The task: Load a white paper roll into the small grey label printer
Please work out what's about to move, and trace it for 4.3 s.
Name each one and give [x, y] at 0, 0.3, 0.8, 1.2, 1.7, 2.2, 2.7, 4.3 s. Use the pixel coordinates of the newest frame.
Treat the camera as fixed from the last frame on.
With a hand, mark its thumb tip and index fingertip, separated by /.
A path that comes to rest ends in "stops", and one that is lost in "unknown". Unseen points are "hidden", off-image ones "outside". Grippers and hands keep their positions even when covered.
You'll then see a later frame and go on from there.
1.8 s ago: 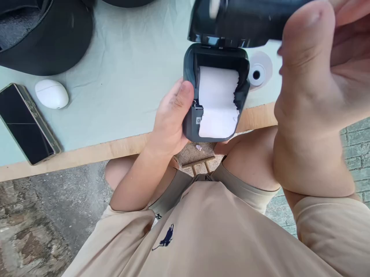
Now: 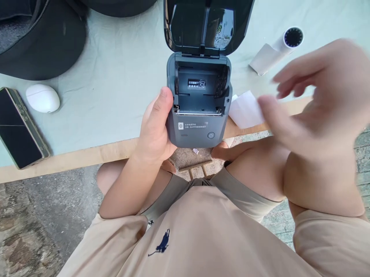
small grey label printer: [199, 99] [200, 98] [195, 97] [195, 97] [195, 97] [196, 97] hidden [187, 102]
thick white paper roll with small core: [246, 109] [242, 110] [263, 82] [268, 76] [299, 51] [285, 47] [292, 59] [241, 70]
left hand: [145, 74]/[196, 83] [145, 73]/[193, 80] [144, 73]/[194, 78] [143, 69]/[195, 76] [144, 72]/[196, 79] [146, 73]/[198, 73] unknown
right hand: [258, 90]/[271, 78] [232, 110]/[235, 102] [263, 86]/[258, 53] [251, 82]/[264, 27] [314, 12]/outside [273, 35]/outside [246, 66]/outside [227, 111]/[265, 78]

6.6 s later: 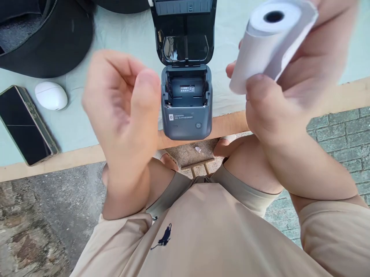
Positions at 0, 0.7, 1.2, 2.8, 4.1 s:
small grey label printer: [187, 100] [191, 93] [201, 104] [207, 101] [202, 98]
thick white paper roll with small core: [266, 45] [236, 47] hidden [208, 112] [203, 131]
left hand: [152, 59]/[148, 94] [179, 84]/[180, 88] [178, 84]/[191, 87] [213, 119]/[189, 76] [164, 74]/[195, 73]
right hand: [242, 78]/[253, 57] [235, 75]/[244, 54] unknown

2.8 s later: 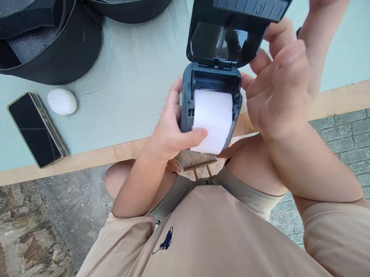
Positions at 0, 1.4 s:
thick white paper roll with small core: [212, 115] [207, 133]
left hand: [218, 122]/[194, 80] [170, 79]/[200, 78]

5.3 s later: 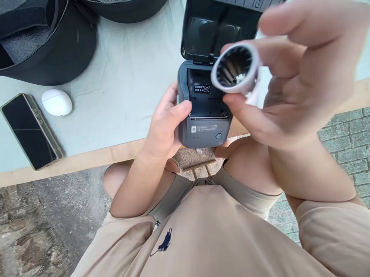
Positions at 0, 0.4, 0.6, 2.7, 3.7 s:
thin white paper roll with wide black core: [237, 69] [208, 94] [202, 102] [204, 136] [209, 108]
left hand: [186, 94]/[194, 82] [190, 93]/[195, 82] [186, 92]/[192, 85] [169, 79]/[194, 72] [189, 87]/[203, 80]
right hand: [228, 94]/[224, 83] [215, 90]/[207, 89] [203, 115]/[199, 114] [218, 106]/[207, 63] [239, 80]/[228, 35]

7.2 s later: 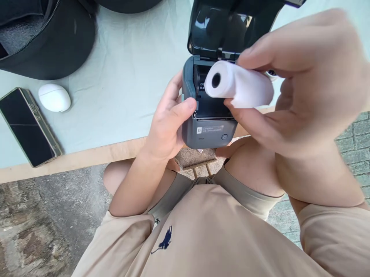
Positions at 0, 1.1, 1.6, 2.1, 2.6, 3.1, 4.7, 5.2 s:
small grey label printer: [209, 106] [206, 98] [207, 98] [216, 102] [209, 103] [211, 104] [210, 105] [209, 102]
thick white paper roll with small core: hidden [210, 107] [210, 110] [218, 116] [212, 140] [214, 142] [218, 110] [274, 68]
left hand: [195, 90]/[203, 77] [203, 104]/[192, 75] [205, 118]/[183, 63] [209, 145]/[180, 55] [182, 106]/[199, 82] [204, 117]/[202, 88] [195, 101]/[192, 73] [188, 84]/[195, 71]

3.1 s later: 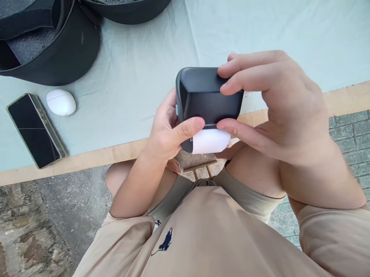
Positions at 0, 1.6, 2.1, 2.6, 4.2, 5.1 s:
thick white paper roll with small core: [210, 142] [214, 112] [266, 72] [317, 34] hidden [308, 45]
thin white paper roll with wide black core: hidden hidden [261, 76] [261, 76] [226, 93] [206, 96]
left hand: [201, 118]/[199, 91] [192, 104]/[189, 78] [185, 88]/[192, 76] [187, 89]/[198, 77] [194, 91]/[194, 76] [192, 94]/[190, 74]
right hand: [224, 118]/[219, 97] [212, 112]/[205, 88] unknown

